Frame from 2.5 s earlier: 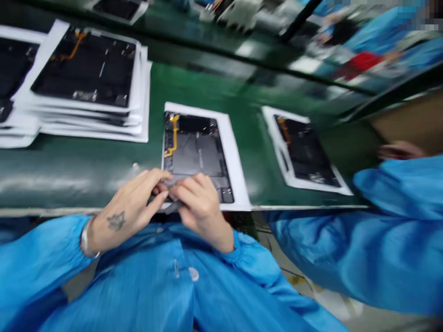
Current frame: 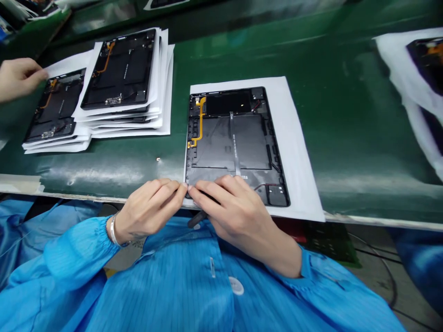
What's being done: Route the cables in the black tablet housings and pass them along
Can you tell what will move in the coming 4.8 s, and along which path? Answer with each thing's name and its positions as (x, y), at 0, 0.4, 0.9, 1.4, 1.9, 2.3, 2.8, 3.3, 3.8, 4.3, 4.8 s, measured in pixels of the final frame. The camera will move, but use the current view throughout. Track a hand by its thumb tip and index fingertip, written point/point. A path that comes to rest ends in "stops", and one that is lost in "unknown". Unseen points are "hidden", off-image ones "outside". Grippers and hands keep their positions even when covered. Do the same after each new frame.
slim black pointed tool: (197, 219) (218, 198) (212, 191) (212, 195) hidden hidden hidden (272, 218) (236, 256) (249, 251) (240, 197)
left hand: (177, 200)/(189, 189) (187, 197)/(191, 178) (191, 198)/(197, 170) (193, 199)/(198, 171) (193, 200)/(197, 170) (192, 198)/(198, 169) (192, 197)/(197, 170) (177, 199)/(179, 171) (180, 198)/(192, 188) (183, 203)/(194, 191) (195, 206)/(206, 188)
right hand: (199, 199)/(190, 190) (218, 200)/(201, 172) (211, 195)/(184, 185) (205, 196)/(190, 189) (212, 186)/(194, 179) (207, 194)/(190, 188) (198, 196)/(193, 189) (236, 187)/(234, 161) (210, 223)/(198, 207) (232, 214)/(213, 206) (207, 186)/(199, 190)

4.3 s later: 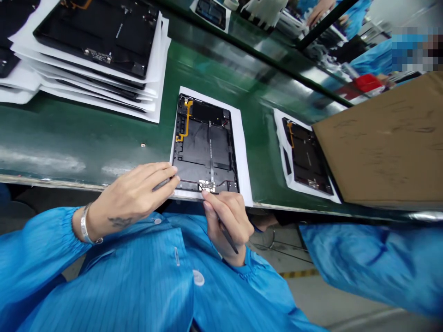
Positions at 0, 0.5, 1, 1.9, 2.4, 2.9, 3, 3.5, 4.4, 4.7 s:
slim black pointed tool: (223, 228) (227, 186) (212, 189) (220, 188) (240, 190) (236, 199) (233, 198) (238, 196) (239, 221) (234, 199)
left hand: (166, 192)/(179, 181) (175, 195)/(188, 180) (175, 193)/(184, 182) (167, 191)/(177, 181) (170, 187)/(178, 182) (185, 185)/(189, 182) (185, 186)/(191, 182) (186, 187)/(192, 182) (184, 189)/(191, 183) (183, 190)/(191, 183)
right hand: (207, 202)/(199, 194) (199, 176)/(189, 180) (190, 181)/(181, 183) (190, 183)/(183, 185) (208, 186)/(201, 184) (211, 188)/(201, 188) (209, 188)/(199, 188) (213, 189)/(204, 187) (214, 200)/(202, 193) (210, 190)/(200, 190)

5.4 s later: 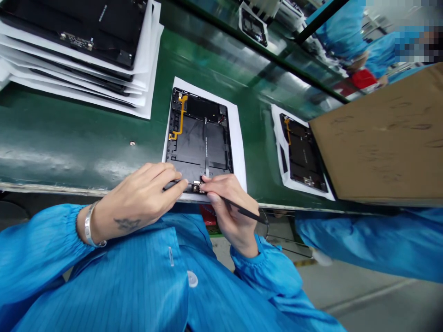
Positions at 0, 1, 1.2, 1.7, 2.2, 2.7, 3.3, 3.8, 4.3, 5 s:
black tablet housing on white sheet: (199, 140) (199, 140) (199, 140) (199, 140) (199, 140) (199, 140) (199, 140) (199, 140) (199, 140) (159, 45)
slim black pointed tool: (235, 206) (224, 191) (235, 195) (229, 204) (235, 197) (211, 194) (238, 210) (201, 202) (193, 199) (208, 194)
left hand: (177, 190)/(185, 182) (179, 202)/(183, 188) (173, 196)/(179, 188) (177, 193)/(182, 186) (144, 177)/(166, 168) (153, 178)/(167, 180) (159, 200)/(167, 198) (164, 192)/(162, 197) (165, 147)/(163, 121) outside
right hand: (208, 193)/(197, 192) (197, 185)/(188, 187) (206, 187)/(197, 188) (205, 194)/(196, 195) (204, 186)/(193, 185) (185, 186)/(177, 188) (229, 196)/(215, 191) (198, 196)/(197, 194) (201, 189)/(191, 190) (211, 179)/(200, 184)

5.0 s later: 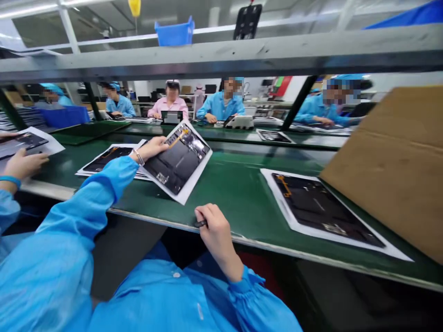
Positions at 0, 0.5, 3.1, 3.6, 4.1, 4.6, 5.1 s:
black tablet housing on white sheet: (176, 159) (150, 150) (160, 151) stops
black tablet housing on white sheet: (322, 207) (322, 207) (322, 207) (322, 207) (313, 188) (289, 191) (195, 199)
slim black pointed tool: (201, 223) (200, 224) (323, 245) (320, 255) (360, 232) (290, 233) (233, 250)
left hand: (171, 144)/(169, 145) (149, 137)/(146, 133) unknown
right hand: (200, 211)/(195, 216) (198, 212)/(195, 218) (342, 243)/(313, 236) (330, 242)/(315, 238) (338, 212)/(330, 211) (290, 214)/(279, 214) (206, 234)/(203, 225)

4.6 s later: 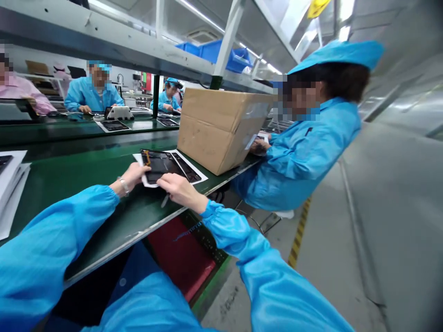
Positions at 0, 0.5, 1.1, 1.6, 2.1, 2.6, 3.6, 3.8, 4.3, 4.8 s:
black tablet housing on white sheet: (161, 166) (70, 226) (81, 218) stops
slim black pointed tool: (165, 199) (120, 260) (79, 284) (73, 289) (66, 265) (40, 292) (50, 281) (46, 297) (35, 307) (33, 311)
left hand: (158, 164)/(153, 166) (43, 222)/(45, 237) outside/(10, 276) (20, 299)/(26, 292) (13, 285)/(31, 282) (15, 279)/(21, 264) (16, 272)/(19, 273) (15, 278)/(18, 281) (5, 290)/(16, 282) outside/(19, 281)
right hand: (162, 185)/(157, 189) (74, 280)/(78, 263) (54, 285)/(31, 293) (50, 289)/(22, 298) (64, 266)/(27, 265) (38, 274)/(26, 287) (40, 268)/(30, 272) (48, 267)/(27, 275) (37, 274)/(27, 282) (27, 286)/(25, 281)

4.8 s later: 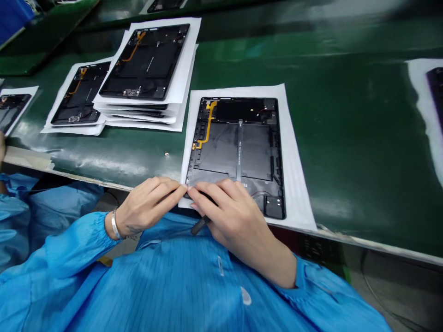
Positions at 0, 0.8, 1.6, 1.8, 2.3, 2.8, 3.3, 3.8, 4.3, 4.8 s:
slim black pointed tool: (199, 226) hidden hidden hidden hidden hidden (278, 239) (227, 241) (255, 213) (228, 201)
left hand: (173, 201)/(190, 190) (187, 196)/(199, 174) (189, 195)/(200, 177) (190, 196)/(199, 176) (187, 194)/(198, 174) (187, 194)/(199, 176) (179, 195)/(193, 186) (182, 198)/(194, 189) (196, 211)/(204, 190) (197, 210)/(203, 190)
right hand: (197, 201)/(191, 189) (212, 199)/(187, 186) (206, 196)/(193, 188) (197, 196)/(196, 194) (210, 194)/(195, 186) (196, 199)/(195, 194) (273, 225)/(226, 192) (215, 215)/(201, 202) (223, 199)/(209, 195) (202, 192)/(194, 197)

